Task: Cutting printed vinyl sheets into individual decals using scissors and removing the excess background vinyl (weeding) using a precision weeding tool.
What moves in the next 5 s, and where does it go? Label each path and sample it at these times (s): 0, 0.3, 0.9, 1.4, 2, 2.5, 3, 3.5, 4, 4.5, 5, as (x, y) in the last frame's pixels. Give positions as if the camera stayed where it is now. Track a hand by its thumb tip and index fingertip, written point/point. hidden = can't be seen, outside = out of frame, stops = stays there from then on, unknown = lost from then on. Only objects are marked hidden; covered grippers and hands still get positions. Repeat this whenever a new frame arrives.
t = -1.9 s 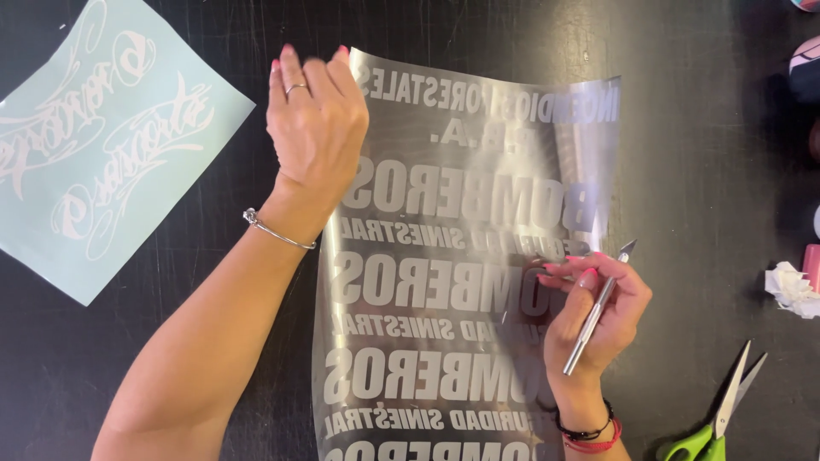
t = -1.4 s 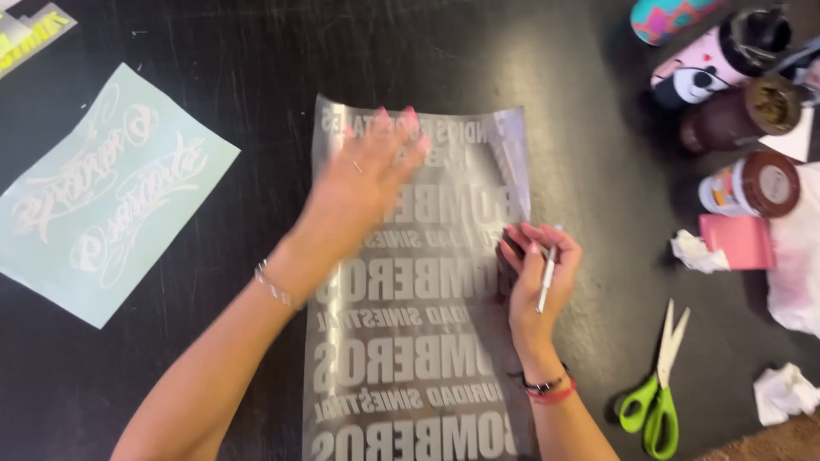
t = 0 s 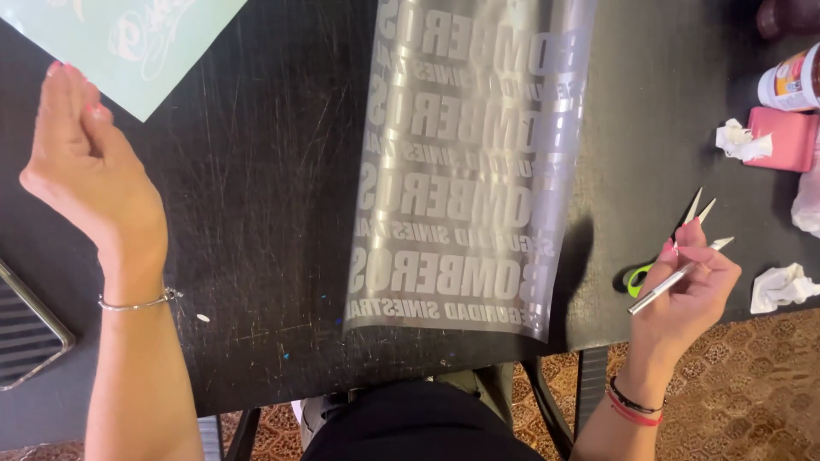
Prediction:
large silver printed vinyl sheet: (471, 128) (471, 128) (473, 139) (490, 136) (507, 121) (487, 128) (464, 131) (460, 116) (466, 113) stops
silver craft knife: (676, 278) (664, 288) (581, 292) (585, 278) (577, 275) (633, 199) (609, 203) stops
green-handled scissors: (673, 243) (673, 243) (673, 243) (673, 243) (673, 243) (673, 243) (668, 253) (669, 291) (436, 296) (425, 286) (426, 255)
left hand: (89, 112)/(75, 95) (134, 101)/(146, 140) (270, 155)/(254, 140) (352, 129)/(365, 161) (369, 128)/(360, 133) (315, 105)/(296, 60) (360, 259)/(389, 238) (362, 230)/(373, 223) (370, 224)/(384, 213) (370, 224)/(386, 212) (374, 231)/(389, 218)
right hand: (675, 251)/(686, 252) (660, 260)/(673, 271) (553, 267)/(573, 261) (572, 242)/(583, 259) (571, 241)/(581, 259) (653, 200)/(637, 159) (646, 272)/(676, 283) (655, 326)/(651, 318) (420, 316)/(430, 371) (397, 302)/(426, 353) (397, 268)/(430, 318)

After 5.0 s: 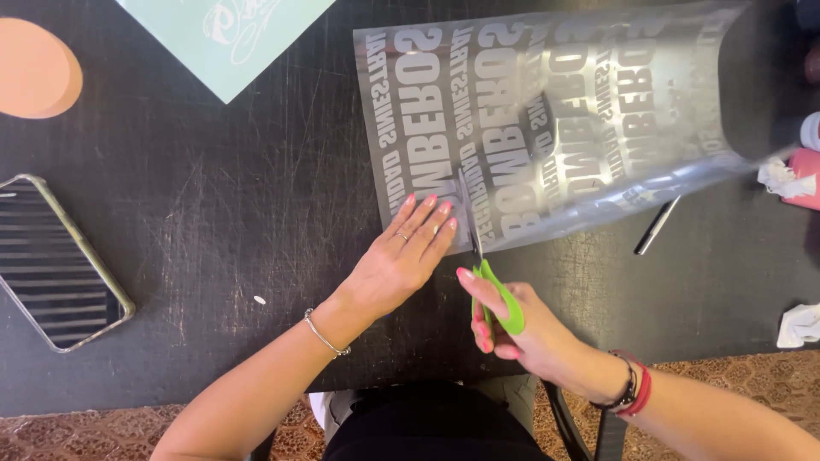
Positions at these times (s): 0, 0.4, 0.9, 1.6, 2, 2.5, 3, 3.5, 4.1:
large silver printed vinyl sheet: (545, 128) (530, 139) (528, 114) (624, 83) (601, 83) (622, 137) (626, 150) (620, 145) (599, 137)
green-handled scissors: (482, 262) (460, 228) (444, 157) outside (681, 68) outside (622, 335) (605, 307) (613, 262)
silver lettered vinyl strip: hidden hidden hidden (389, 148) (369, 127) (433, 203) stops
left hand: (433, 235)/(451, 224) (441, 247)/(459, 229) (441, 251)/(459, 234) (423, 244)/(436, 233) (475, 192)/(441, 170) (517, 234)/(500, 214) (533, 248)/(533, 244) (531, 248)/(526, 247) (515, 244)/(531, 229)
right hand: (458, 273)/(485, 324) (460, 236)/(473, 289) (444, 165)/(465, 219) outside/(488, 36) (613, 83)/(611, 64) (710, 246)/(673, 242) (546, 334)/(545, 385) (526, 311)/(547, 366) (532, 268)/(552, 321)

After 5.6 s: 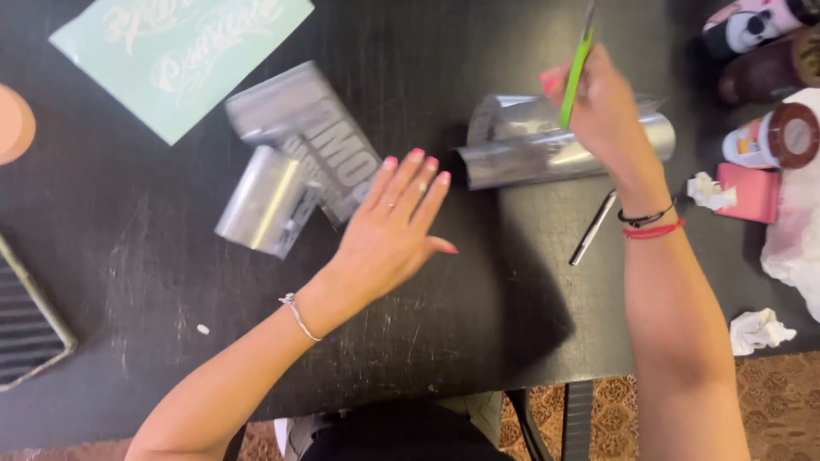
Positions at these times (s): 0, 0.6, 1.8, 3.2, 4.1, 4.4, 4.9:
large silver printed vinyl sheet: (557, 143) (550, 164) (515, 120) (529, 151) (583, 163) (583, 163) (562, 171)
green-handled scissors: (583, 51) (679, 171) (487, 270) (497, 206) (528, 110) (705, 160) (625, 215)
silver lettered vinyl strip: (314, 138) (301, 118) stops
silver lettered vinyl strip: hidden hidden hidden hidden (458, 185) (395, 119) (440, 108)
left hand: (452, 238)/(441, 176) (526, 246)/(506, 210) (457, 213)/(467, 207) (460, 281)/(476, 253) (437, 310)/(457, 292) (382, 192)/(395, 179) (497, 172)/(473, 168)
right hand: (551, 81)/(557, 88) (649, 162)/(614, 146) (469, 282)/(482, 329) (477, 206)/(485, 248) (519, 110)/(536, 153) (640, 174)/(627, 181) (590, 196)/(619, 209)

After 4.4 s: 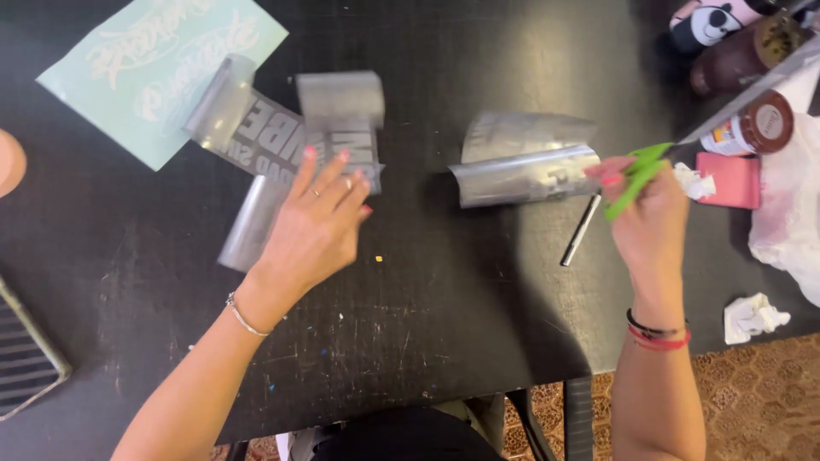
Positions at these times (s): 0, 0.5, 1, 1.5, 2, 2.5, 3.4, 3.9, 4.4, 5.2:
large silver printed vinyl sheet: (528, 160) (523, 169) (476, 176) (506, 206) (505, 190) (505, 198) (499, 168) (495, 186) (499, 178) (497, 189)
green-handled scissors: (666, 150) (601, 211) (547, 346) (511, 302) (502, 309) (505, 316) (497, 287) (495, 292) (497, 280) (505, 251)
silver lettered vinyl strip: (341, 131) (364, 117) stops
left hand: (354, 202)/(366, 188) (469, 175)/(445, 173) (429, 253)/(442, 230) (430, 258)/(469, 249) (458, 201)/(453, 133) (479, 203)/(468, 154) (473, 199)/(465, 152) (435, 277)/(477, 238) (454, 261)/(477, 252) (467, 292)/(480, 279)
right hand: (606, 167)/(594, 176) (563, 192)/(591, 203) (551, 375)/(540, 416) (496, 321)/(513, 373) (482, 327)/(502, 373) (482, 333)/(502, 386) (471, 301)/(498, 346) (470, 309)/(494, 349) (471, 298)/(495, 340) (484, 246)/(489, 300)

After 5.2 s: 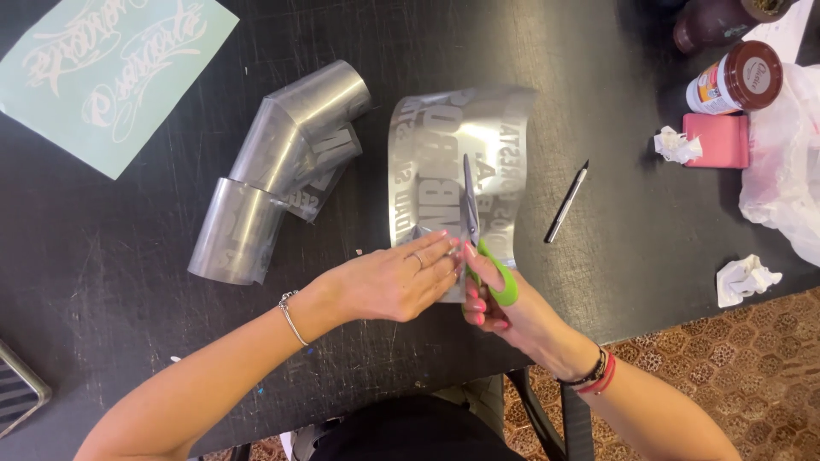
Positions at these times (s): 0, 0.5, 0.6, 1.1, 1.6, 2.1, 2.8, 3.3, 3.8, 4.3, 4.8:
large silver printed vinyl sheet: (457, 179) (521, 150) (521, 150) (521, 150) (521, 150) (605, 99) (421, 203) (412, 204) (403, 217) (420, 156) (421, 219)
green-handled scissors: (478, 241) (495, 168) (493, 136) (696, 113) (637, 162) (638, 200) stops
silver lettered vinyl strip: (236, 232) (236, 232) (236, 232) (236, 232) (236, 232) (236, 232) (236, 232) (234, 197) (220, 152) (433, 216) (440, 176)
silver lettered vinyl strip: hidden (438, 202) (435, 197) (391, 144) (410, 162) (416, 196) (408, 164) (402, 165) (386, 182) (414, 125) (411, 238)
left hand: (446, 284)/(459, 269) (454, 315)/(468, 297) (450, 313)/(465, 295) (409, 254)/(420, 253) (416, 260)/(435, 253) (400, 263)/(399, 257) (388, 266)/(390, 217) (303, 224)/(220, 166) (207, 209)/(222, 190) (420, 281)/(377, 197) (436, 301)/(436, 267)
right hand: (459, 236)/(469, 290) (476, 154)/(486, 211) (476, 119)/(486, 177) (676, 128)/(658, 185) (596, 169)/(609, 167) (543, 155)/(561, 162) (437, 244)/(397, 237) (433, 244)/(396, 250) (453, 242)/(407, 228) (471, 184)/(477, 176) (483, 168)/(477, 165)

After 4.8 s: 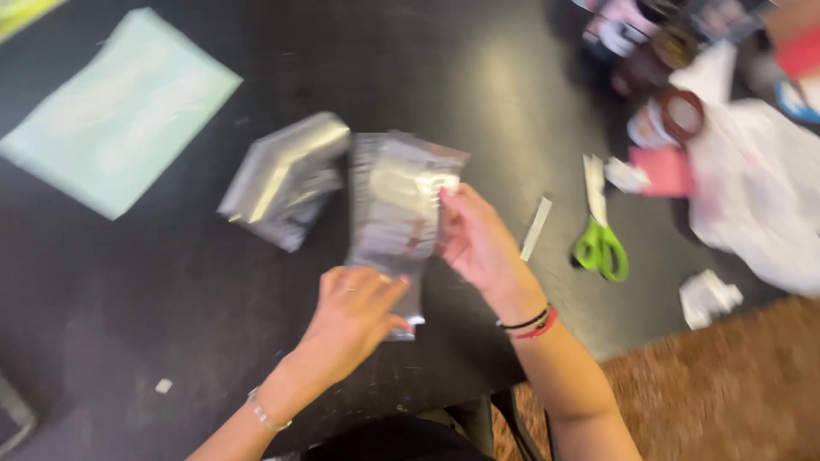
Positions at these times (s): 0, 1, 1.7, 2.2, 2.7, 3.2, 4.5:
large silver printed vinyl sheet: (391, 243) (410, 231) (391, 254) (395, 267) (389, 299) (520, 300) (534, 87)
silver lettered vinyl strip: (407, 205) (405, 235) (387, 256) (390, 268) hidden hidden hidden
silver lettered vinyl strip: (266, 190) (266, 190) (283, 182) (255, 150) (442, 246) (526, 265) hidden
silver lettered vinyl strip: (311, 147) (311, 147) (311, 147) (311, 147) (311, 147) (341, 190) hidden
silver lettered vinyl strip: (384, 262) (414, 238) (393, 261) (398, 273) hidden hidden hidden
left hand: (409, 320)/(406, 286) (223, 198)/(172, 163) (270, 147)/(274, 115) (205, 125)/(235, 110) (351, 248)/(353, 254) (302, 186)/(350, 164) outside
right hand: (444, 195)/(438, 193) (427, 179)/(431, 165) (423, 183)/(426, 171) (432, 189)/(433, 185) (460, 192)/(427, 190) (587, 195)/(556, 234) (562, 71)/(597, 43)

